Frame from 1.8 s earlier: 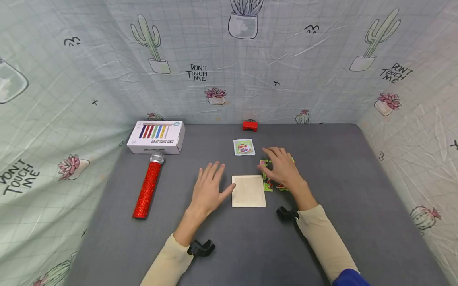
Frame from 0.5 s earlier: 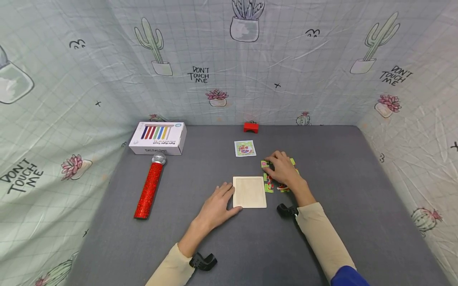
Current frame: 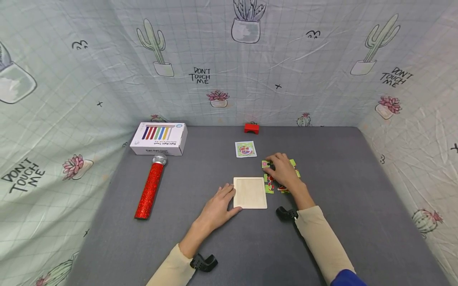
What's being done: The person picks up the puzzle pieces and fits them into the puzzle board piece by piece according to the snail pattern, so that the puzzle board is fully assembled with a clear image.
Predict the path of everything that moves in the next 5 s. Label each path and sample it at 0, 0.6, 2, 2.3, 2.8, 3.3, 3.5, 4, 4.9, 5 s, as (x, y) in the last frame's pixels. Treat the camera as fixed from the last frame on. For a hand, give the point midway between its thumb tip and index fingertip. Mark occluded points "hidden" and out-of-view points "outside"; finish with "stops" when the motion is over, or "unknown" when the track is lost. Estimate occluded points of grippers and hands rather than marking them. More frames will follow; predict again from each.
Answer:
green corner puzzle piece with pink flower: (266, 164) (265, 164) (246, 182) (244, 183) stops
right hand: (264, 165) (263, 162) (245, 179) (243, 181) (241, 184) (240, 184) (240, 184) (241, 183) (258, 169) (260, 168)

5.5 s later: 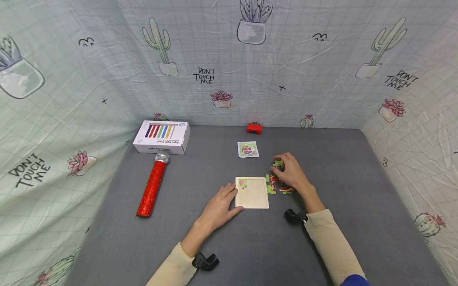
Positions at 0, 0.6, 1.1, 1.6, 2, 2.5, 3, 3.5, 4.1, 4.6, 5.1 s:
green edge puzzle piece: (278, 164) (279, 164) (278, 163) (279, 164) (277, 163) (273, 165) (264, 170) (256, 178) (251, 181) stops
right hand: (272, 164) (277, 163) (277, 164) (278, 163) (280, 162) (275, 164) (267, 170) (259, 177) (254, 181) (251, 183) (250, 184)

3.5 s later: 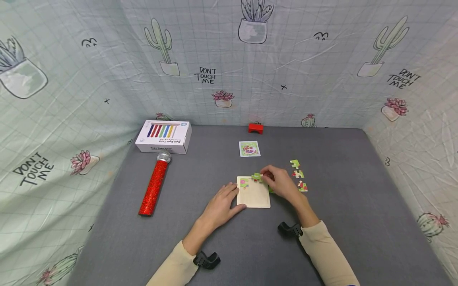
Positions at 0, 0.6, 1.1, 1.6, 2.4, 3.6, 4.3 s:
right hand: (260, 177) (255, 180) (253, 182) (251, 184) (251, 184) (274, 168) (289, 163)

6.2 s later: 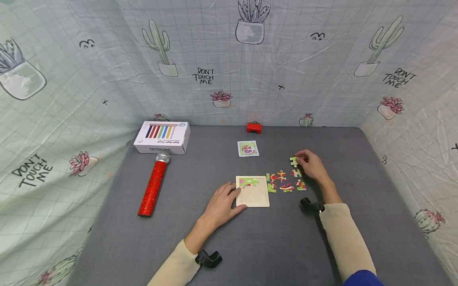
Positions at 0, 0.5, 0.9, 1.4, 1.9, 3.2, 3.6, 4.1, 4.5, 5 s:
light green corner puzzle piece: (294, 161) (289, 163) (281, 168) (272, 175) (264, 180) stops
right hand: (295, 158) (291, 160) (283, 165) (274, 173) (266, 177) (259, 182) (258, 182) (264, 178) (269, 175) (271, 177)

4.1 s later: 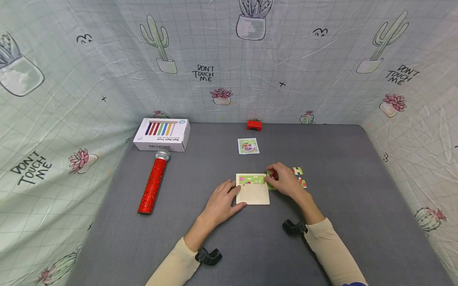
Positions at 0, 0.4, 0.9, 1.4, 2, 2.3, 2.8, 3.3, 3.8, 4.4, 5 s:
green and red edge puzzle piece: (271, 174) (271, 174) (272, 174) (272, 174) (268, 172) (262, 174) (250, 180) (245, 186) stops
right hand: (264, 176) (269, 173) (271, 175) (272, 174) (270, 171) (265, 173) (255, 179) (247, 185) (245, 186) stops

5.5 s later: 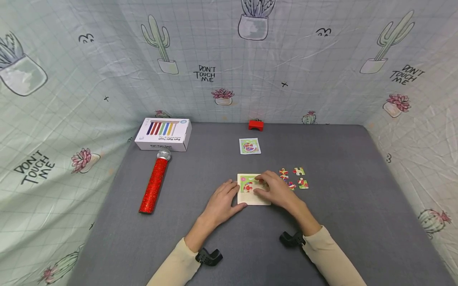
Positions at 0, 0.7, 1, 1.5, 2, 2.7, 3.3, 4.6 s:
green corner puzzle piece with red tip: (273, 186) (273, 186) (273, 186) (274, 185) (275, 185) (266, 185) (253, 190) (245, 197)
right hand: (254, 186) (269, 184) (272, 185) (273, 184) (273, 182) (266, 181) (252, 186) (244, 197)

